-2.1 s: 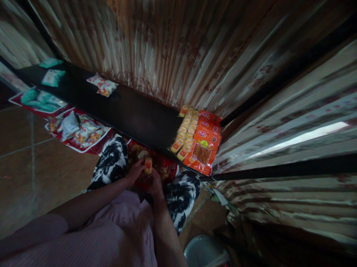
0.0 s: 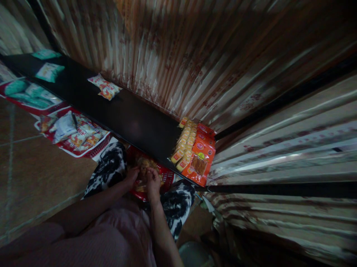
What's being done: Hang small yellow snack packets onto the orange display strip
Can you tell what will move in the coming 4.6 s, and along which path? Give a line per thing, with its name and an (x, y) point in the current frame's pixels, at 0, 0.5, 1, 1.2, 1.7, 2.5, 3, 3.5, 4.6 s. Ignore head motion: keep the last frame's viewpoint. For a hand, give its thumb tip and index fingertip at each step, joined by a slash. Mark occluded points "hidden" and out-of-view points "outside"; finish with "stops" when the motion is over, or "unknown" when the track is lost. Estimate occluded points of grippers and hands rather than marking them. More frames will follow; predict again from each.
small yellow snack packet: (143, 174) (146, 167) (148, 161) (150, 160) (152, 159) (164, 150) (165, 141) (167, 137) (180, 128)
left hand: (141, 171)/(144, 169) (143, 168)/(146, 167) (145, 163)/(146, 164) (147, 163)/(147, 162) (145, 163)/(149, 160) (154, 154)/(155, 151) (156, 146)/(156, 144) (159, 142)/(160, 140) (173, 133)/(173, 133)
right hand: (148, 172)/(147, 170) (151, 169)/(148, 167) (151, 167)/(149, 165) (151, 166)/(149, 165) (151, 165)/(148, 165) (161, 156)/(160, 152) (163, 149)/(164, 146) (164, 148)/(166, 141) (174, 135)/(176, 133)

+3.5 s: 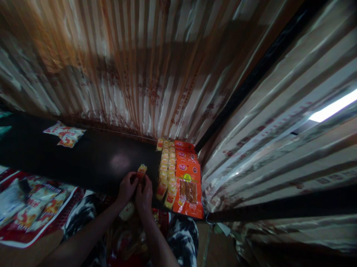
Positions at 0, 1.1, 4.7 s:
small yellow snack packet: (141, 172) (152, 157) (158, 148)
left hand: (136, 178)/(137, 175) (149, 162)/(150, 161) (136, 197)/(142, 193)
right hand: (142, 185)/(144, 175) (151, 165)/(153, 160) (140, 199)/(140, 191)

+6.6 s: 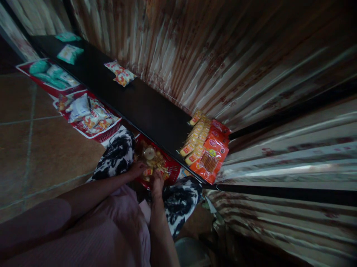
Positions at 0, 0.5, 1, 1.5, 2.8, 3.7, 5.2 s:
small yellow snack packet: (148, 171) (147, 171) (149, 170) (149, 169) (147, 167) (145, 169) (153, 165)

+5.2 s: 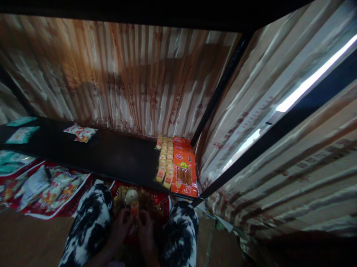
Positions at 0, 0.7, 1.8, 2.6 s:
small yellow snack packet: (134, 209) (139, 190) (146, 164) (151, 154)
left hand: (132, 214)/(131, 212) (135, 197)/(135, 193) (143, 169)/(144, 167) (149, 159)/(150, 157)
right hand: (137, 215)/(137, 212) (142, 201)/(141, 195) (146, 176)/(146, 168) (149, 162)/(151, 160)

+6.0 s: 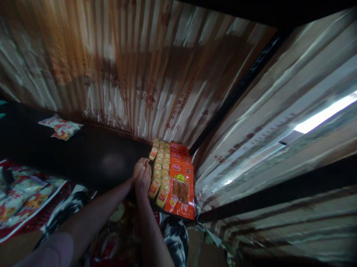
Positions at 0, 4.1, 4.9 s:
left hand: (148, 165)/(150, 163) (115, 227)/(117, 228) (113, 227)/(112, 227)

